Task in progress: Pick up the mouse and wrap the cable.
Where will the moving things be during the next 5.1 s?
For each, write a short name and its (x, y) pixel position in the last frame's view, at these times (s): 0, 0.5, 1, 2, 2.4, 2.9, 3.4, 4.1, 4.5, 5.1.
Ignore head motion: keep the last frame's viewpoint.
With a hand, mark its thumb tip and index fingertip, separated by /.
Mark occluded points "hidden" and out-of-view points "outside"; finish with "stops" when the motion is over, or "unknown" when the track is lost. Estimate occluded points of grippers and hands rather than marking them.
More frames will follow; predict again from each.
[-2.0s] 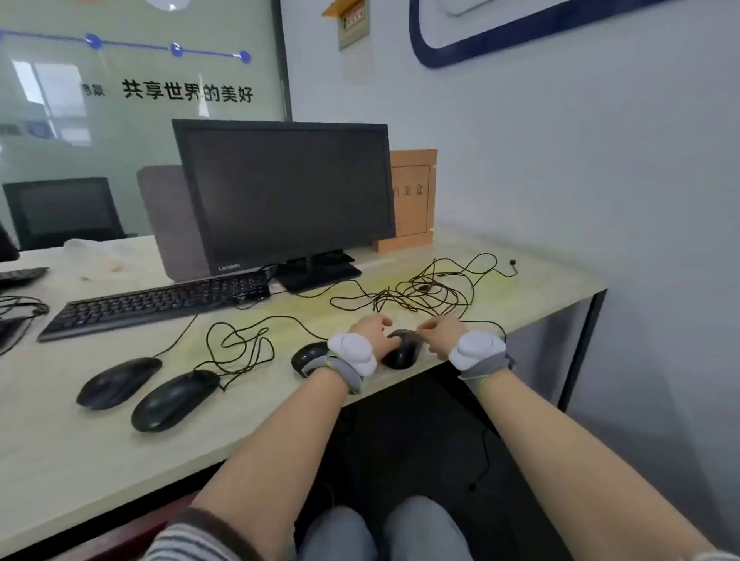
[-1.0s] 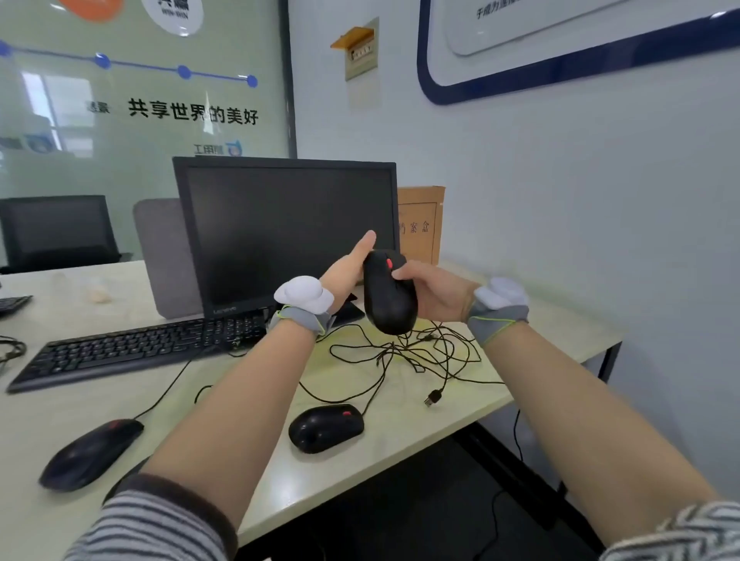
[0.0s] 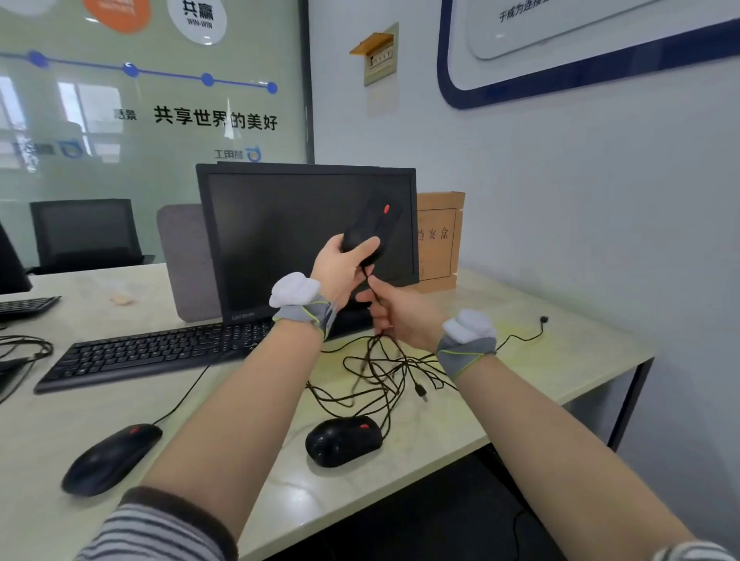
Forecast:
black wired mouse with red scroll wheel: (372, 228) (345, 235) (382, 308) (345, 227) (367, 263) (415, 304) (385, 275) (423, 407) (414, 321) (365, 287)
left hand: (375, 240)/(366, 239) (346, 241)/(328, 234) (372, 297)/(376, 278) (338, 230)/(327, 230) (367, 254)/(352, 241) (384, 272)/(402, 277) (360, 266)/(365, 272) (391, 368)/(407, 374) (364, 313)/(394, 311) (353, 280)/(341, 269)
right hand: (368, 276)/(353, 303) (380, 291)/(369, 296) (413, 269)/(393, 273) (385, 345)/(366, 350) (371, 314)/(381, 329) (416, 253)/(412, 271) (388, 347)/(367, 335) (416, 351)/(411, 349) (406, 373)/(402, 385) (403, 332)/(386, 333)

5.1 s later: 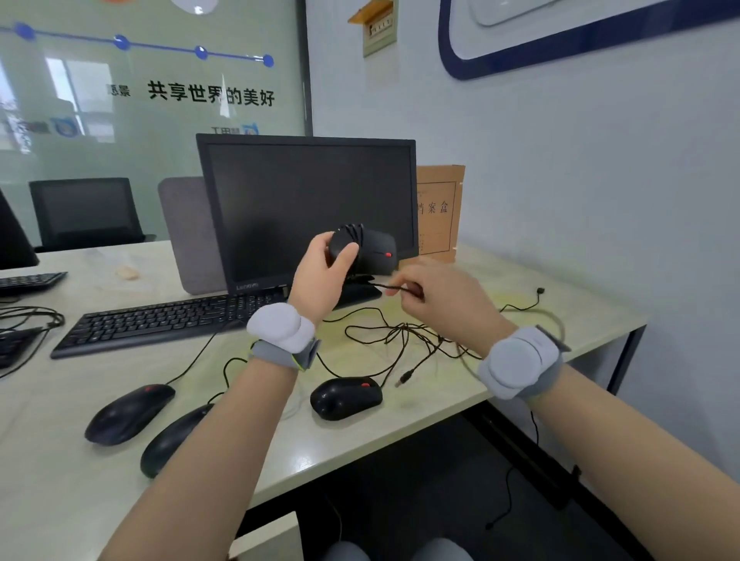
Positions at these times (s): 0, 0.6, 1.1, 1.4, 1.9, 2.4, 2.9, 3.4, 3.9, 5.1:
black wired mouse with red scroll wheel: (364, 250) (405, 223) (342, 213) (359, 214) (358, 208) (424, 295) (390, 243) (411, 272) (442, 245) (424, 287)
left hand: (353, 242)/(341, 233) (358, 221)/(385, 224) (328, 221)/(334, 222) (343, 217)/(349, 218) (346, 209)/(335, 199) (388, 264)/(408, 267) (373, 232)/(370, 235) (399, 258)/(400, 242) (395, 239)/(410, 237) (383, 265)/(407, 264)
right hand: (401, 290)/(385, 291) (410, 283)/(405, 253) (372, 314)/(371, 346) (373, 321)/(357, 304) (379, 292)/(369, 299) (430, 227)/(426, 232) (403, 296)/(392, 308) (421, 253)/(426, 244) (441, 228)/(440, 220) (420, 240)/(425, 238)

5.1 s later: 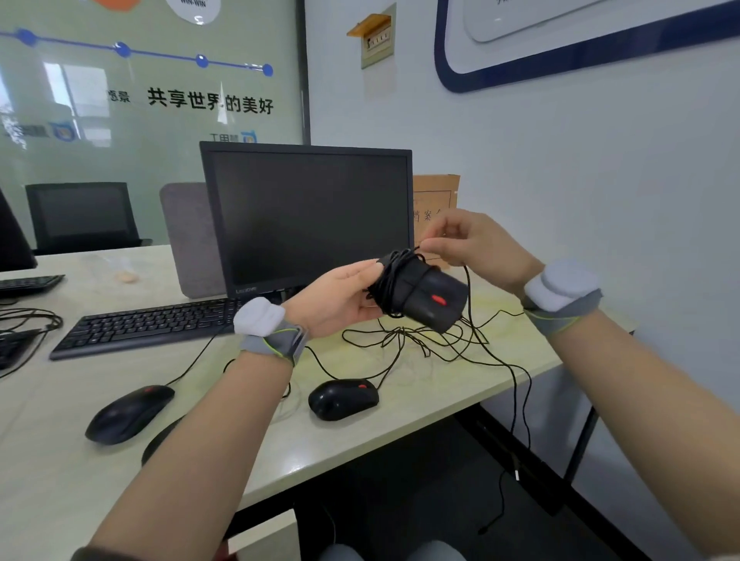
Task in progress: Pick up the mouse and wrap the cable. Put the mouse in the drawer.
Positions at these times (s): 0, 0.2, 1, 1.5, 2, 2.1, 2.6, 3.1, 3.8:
black wired mouse with red scroll wheel: (421, 290) (430, 251) (417, 275) (418, 211) (403, 288) (412, 302) (338, 355) (226, 517) (212, 549)
cream desk drawer with dark red handle: (261, 539) (261, 539) (261, 539) (261, 539) (261, 539) (261, 539) (261, 539) outside outside
left hand: (382, 269)/(404, 268) (389, 248)/(411, 254) (396, 257)/(396, 241) (375, 219)/(396, 221) (383, 272)/(385, 264) (388, 282)/(397, 273) (313, 309)/(328, 311) (192, 531)/(199, 545) outside
right hand: (417, 246)/(422, 244) (428, 246)/(430, 240) (423, 230)/(431, 234) (416, 280)/(402, 291) (411, 282)/(418, 281) (411, 289)/(421, 285) (340, 324)/(326, 311) (235, 464)/(228, 472) (221, 492)/(216, 501)

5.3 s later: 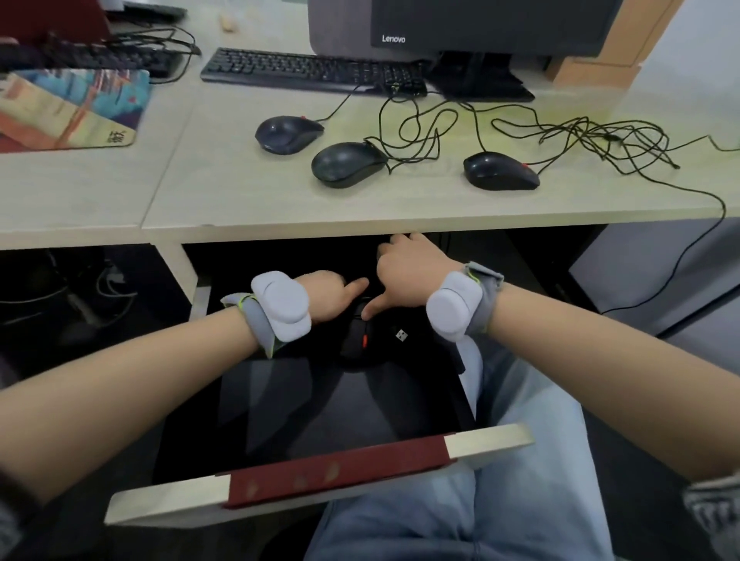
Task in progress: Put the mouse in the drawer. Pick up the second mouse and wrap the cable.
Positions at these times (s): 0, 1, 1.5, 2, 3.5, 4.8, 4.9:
black wired mouse with red scroll wheel: (357, 333) (373, 322) hidden hidden hidden hidden hidden
black wired mouse with red scroll wheel: (501, 172) (510, 172) (537, 149) (647, 77) outside (678, 70) (691, 63)
left hand: (363, 274)/(343, 301) (521, 146)/(501, 158) (580, 138)/(555, 97) outside outside (691, 12)/outside outside
right hand: (354, 309)/(383, 273) (526, 175)/(530, 188) (574, 122)/(555, 168) (695, 25)/(679, 18) (621, 96)/(609, 110) outside outside

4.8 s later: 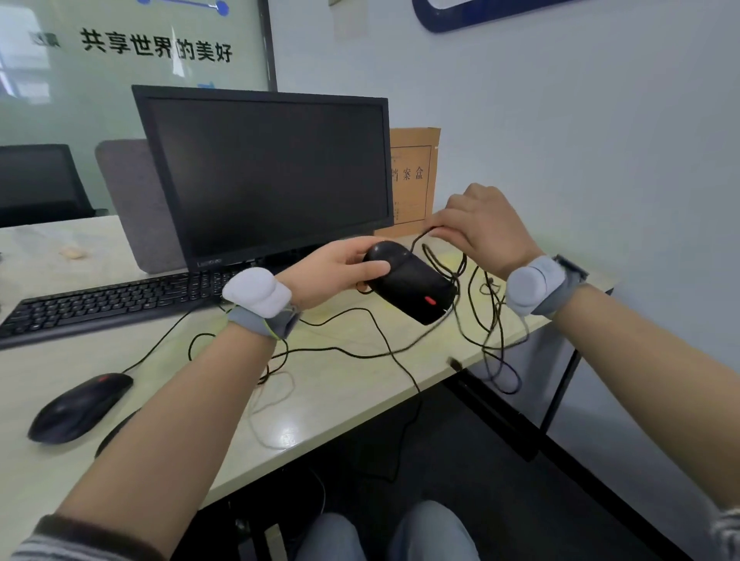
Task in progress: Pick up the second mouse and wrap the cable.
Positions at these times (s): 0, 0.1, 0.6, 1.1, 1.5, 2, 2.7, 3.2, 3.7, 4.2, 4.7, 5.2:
black wired mouse with red scroll wheel: (410, 282) (414, 279) (423, 229) (375, 246) (364, 186) (366, 187) (400, 281) (440, 195) (346, 149) (356, 190) (382, 201) (365, 252)
left hand: (385, 266)/(402, 247) (386, 261)/(407, 244) (380, 217)/(399, 219) (368, 222)/(366, 206) (340, 179)/(345, 173) (349, 188)/(340, 171) (391, 264)/(403, 246) (391, 191)/(410, 192) (310, 164)/(326, 161) (328, 190)/(337, 188) (362, 203)/(357, 192) (370, 249)/(371, 224)
right hand: (429, 229)/(426, 228) (428, 234)/(426, 230) (429, 266)/(414, 240) (431, 250)/(416, 253) (430, 259)/(424, 275) (436, 259)/(422, 262) (440, 235)/(439, 231) (411, 258)/(416, 260) (395, 326)/(410, 320) (430, 316)/(424, 325) (382, 281)/(376, 290) (388, 255)/(387, 253)

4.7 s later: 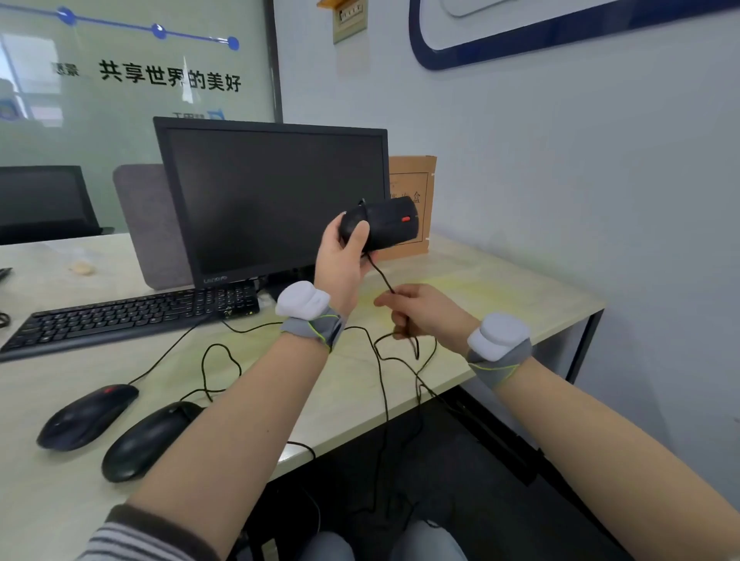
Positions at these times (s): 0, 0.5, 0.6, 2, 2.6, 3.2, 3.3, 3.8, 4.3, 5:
black wired mouse with red scroll wheel: (380, 224) (364, 271) (377, 287) (368, 261) (391, 299) (418, 276) (408, 234) (365, 247) (404, 304) (384, 232)
left hand: (362, 225)/(358, 216) (369, 268)/(370, 244) (375, 280)/(379, 259) (357, 250)/(349, 245) (384, 285)/(387, 266) (372, 250)/(400, 250) (363, 230)/(392, 230) (346, 240)/(341, 233) (385, 275)/(400, 270) (348, 227)/(365, 235)
right hand: (379, 298)/(374, 306) (385, 273)/(384, 271) (403, 261)/(401, 255) (372, 301)/(365, 313) (398, 262)/(398, 266) (414, 276)/(405, 283) (403, 285)/(392, 292) (388, 280)/(378, 282) (417, 267)/(425, 270) (378, 323)/(368, 330)

